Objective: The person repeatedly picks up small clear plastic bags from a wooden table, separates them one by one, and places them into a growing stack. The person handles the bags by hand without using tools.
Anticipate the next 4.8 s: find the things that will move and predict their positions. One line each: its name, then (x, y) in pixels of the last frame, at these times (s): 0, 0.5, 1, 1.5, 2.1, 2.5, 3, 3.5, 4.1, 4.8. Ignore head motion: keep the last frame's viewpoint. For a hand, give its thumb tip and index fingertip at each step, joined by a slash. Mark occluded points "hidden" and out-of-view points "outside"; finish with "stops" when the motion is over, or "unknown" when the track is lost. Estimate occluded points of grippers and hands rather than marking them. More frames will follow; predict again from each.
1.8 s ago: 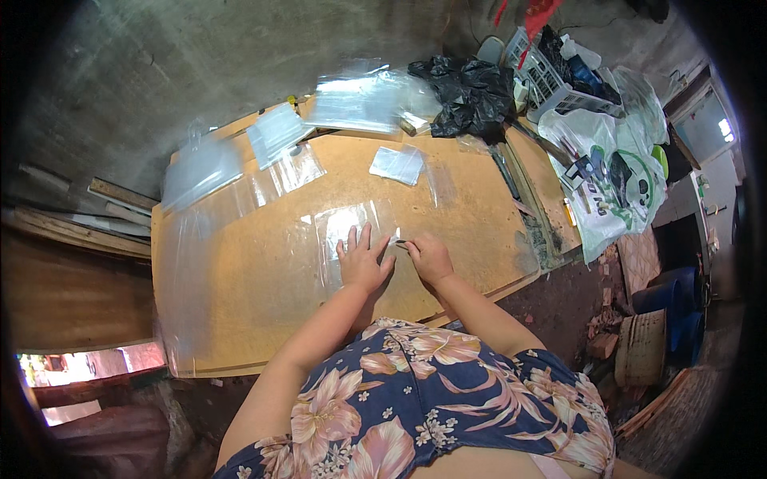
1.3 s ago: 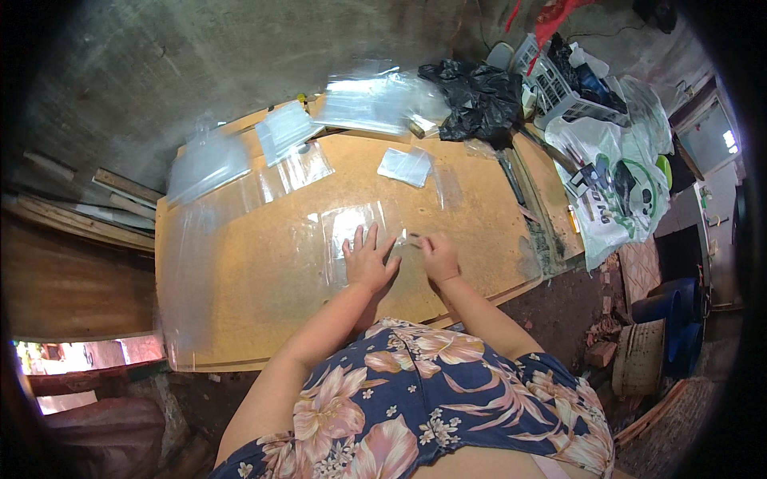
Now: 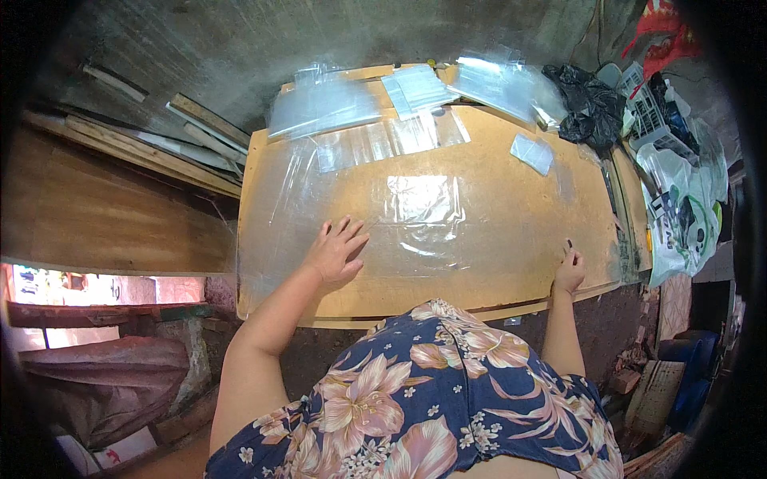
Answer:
small dark cutting blade: (569, 244) (569, 247) (566, 247) (559, 232) (385, 222) (383, 224) (434, 199) (587, 248) (611, 262) hidden
large clear plastic sheet: (393, 224) (389, 224) (389, 224) (391, 224) (391, 226) (391, 225) (391, 224) (408, 221) (458, 220) (451, 223)
left hand: (359, 261)/(365, 235) (357, 242)/(374, 223) (360, 225)/(360, 208) (367, 243)/(364, 216) (367, 242)/(366, 213) unknown
right hand: (571, 249)/(569, 253) (570, 252)/(568, 255) (569, 252)/(567, 255) (561, 238)/(558, 239) (390, 224)/(397, 224) (390, 227)/(394, 225) (442, 205)/(444, 205) (587, 256)/(582, 256) (608, 265)/(610, 266) (494, 210)/(488, 195)

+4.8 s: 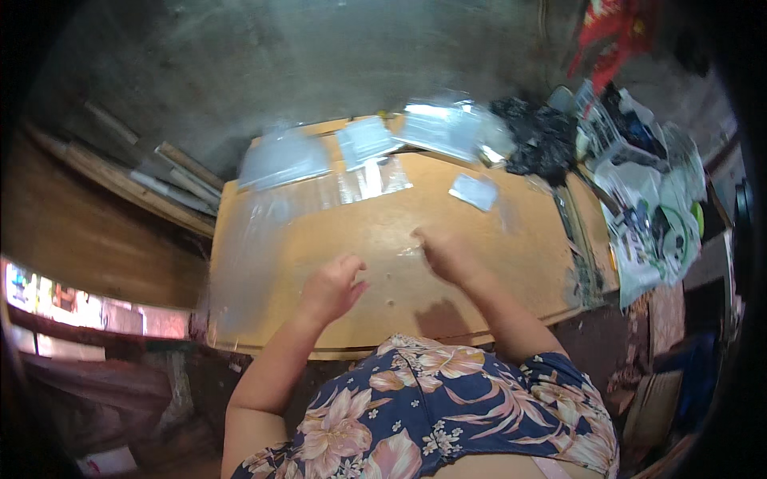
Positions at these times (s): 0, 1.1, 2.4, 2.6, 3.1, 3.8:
large clear plastic sheet: (383, 263) (274, 256) (247, 258) stops
large clear plastic sheet: (330, 192) (330, 192) (384, 235) (383, 210) (421, 214) (302, 210)
small clear plastic bag: hidden hidden (450, 227) (471, 205) (437, 182) (406, 184)
left hand: (373, 284)/(365, 273) (258, 303)/(255, 291) (306, 216)/(313, 226) (293, 182)/(298, 188) (434, 219)/(433, 195) (284, 201)/(283, 204)
right hand: (421, 250)/(416, 236) (304, 217)/(300, 200) (460, 203)/(457, 212) (490, 196)/(486, 199) (474, 183)/(468, 181) (387, 208)/(386, 192)

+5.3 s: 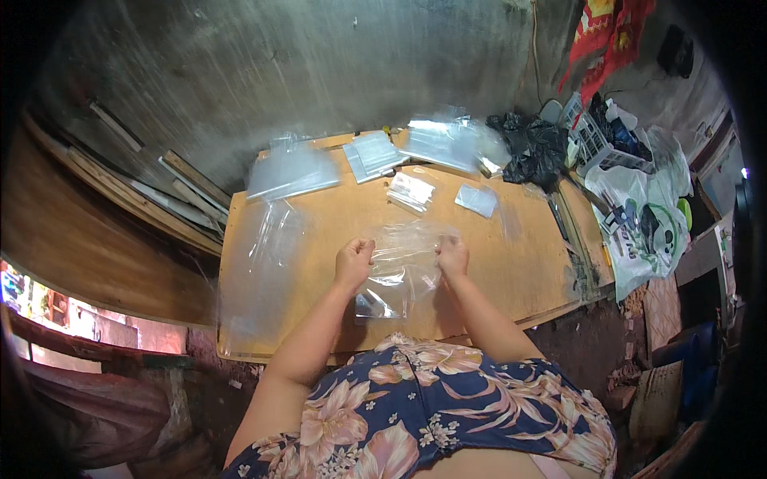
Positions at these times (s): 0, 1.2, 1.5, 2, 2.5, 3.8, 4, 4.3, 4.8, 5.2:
narrow clear plastic strip: hidden (509, 219) (509, 221) (506, 241) (492, 255) hidden hidden hidden hidden hidden
left hand: (375, 244)/(373, 245) (375, 315)/(369, 274) (383, 299)/(369, 266) (367, 312)/(361, 280) (470, 264)/(474, 269) (442, 279)/(443, 261) stops
right hand: (442, 235)/(440, 236) (437, 270)/(444, 247) (482, 252)/(494, 235) (500, 264)/(502, 257) (491, 254)/(487, 257) (468, 286)/(469, 271) (468, 288)/(469, 273) (470, 287)/(470, 272) (562, 289)/(574, 289) (576, 285)/(576, 288)

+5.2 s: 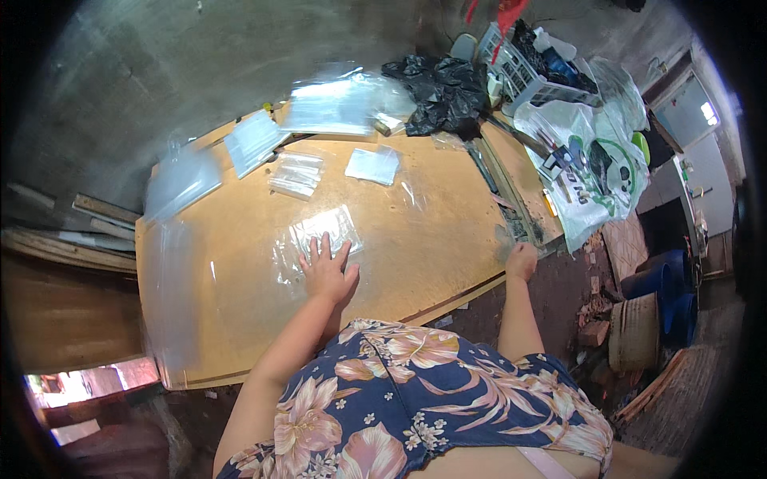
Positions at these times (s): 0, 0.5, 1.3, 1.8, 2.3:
small dark cutting blade: hidden (366, 245) (364, 249) (478, 241) (469, 242)
left hand: (354, 267)/(348, 244) (357, 266)/(350, 242) (358, 267)/(350, 241) (365, 267)/(363, 243) (390, 216)/(392, 210)
right hand: (517, 241)/(519, 244) (370, 247)/(371, 245) (370, 247)/(371, 243) (478, 243)/(480, 239) (471, 246)/(473, 243)

